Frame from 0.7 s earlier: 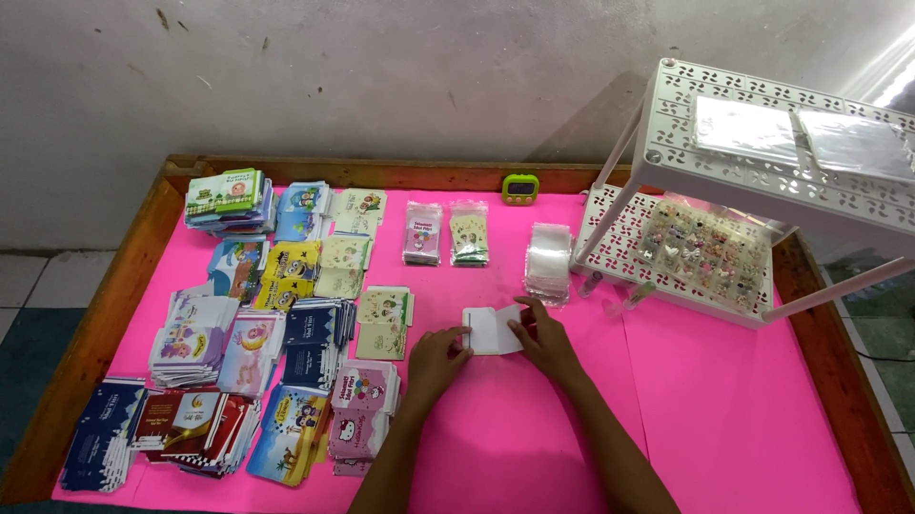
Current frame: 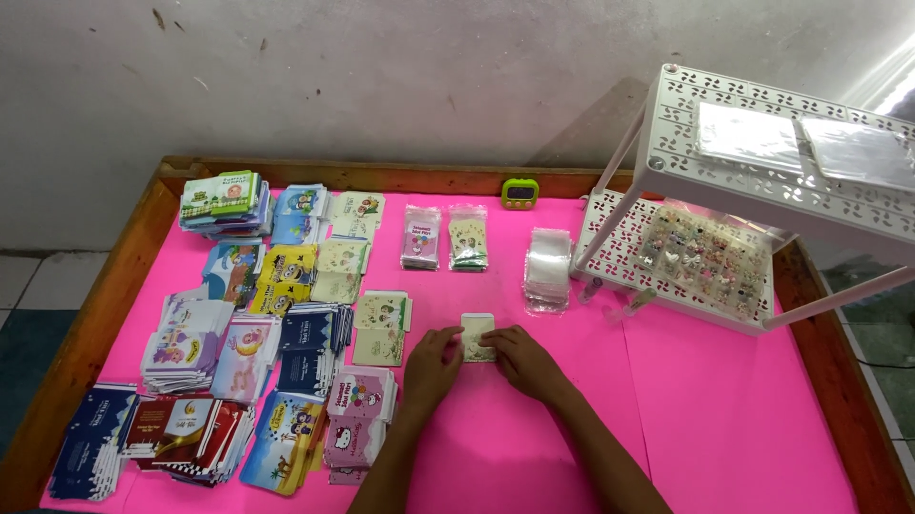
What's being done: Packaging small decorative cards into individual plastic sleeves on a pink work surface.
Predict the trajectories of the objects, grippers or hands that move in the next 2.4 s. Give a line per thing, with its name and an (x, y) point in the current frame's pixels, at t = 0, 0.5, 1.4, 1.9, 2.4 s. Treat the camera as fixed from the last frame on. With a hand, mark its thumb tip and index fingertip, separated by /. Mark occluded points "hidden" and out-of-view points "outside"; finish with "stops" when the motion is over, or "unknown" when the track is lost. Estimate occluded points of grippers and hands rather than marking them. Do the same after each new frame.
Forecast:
right hand: (503, 355)/(486, 348) (509, 340)/(495, 328) (528, 364)/(501, 368) (544, 303)/(540, 286) (540, 292)/(545, 291)

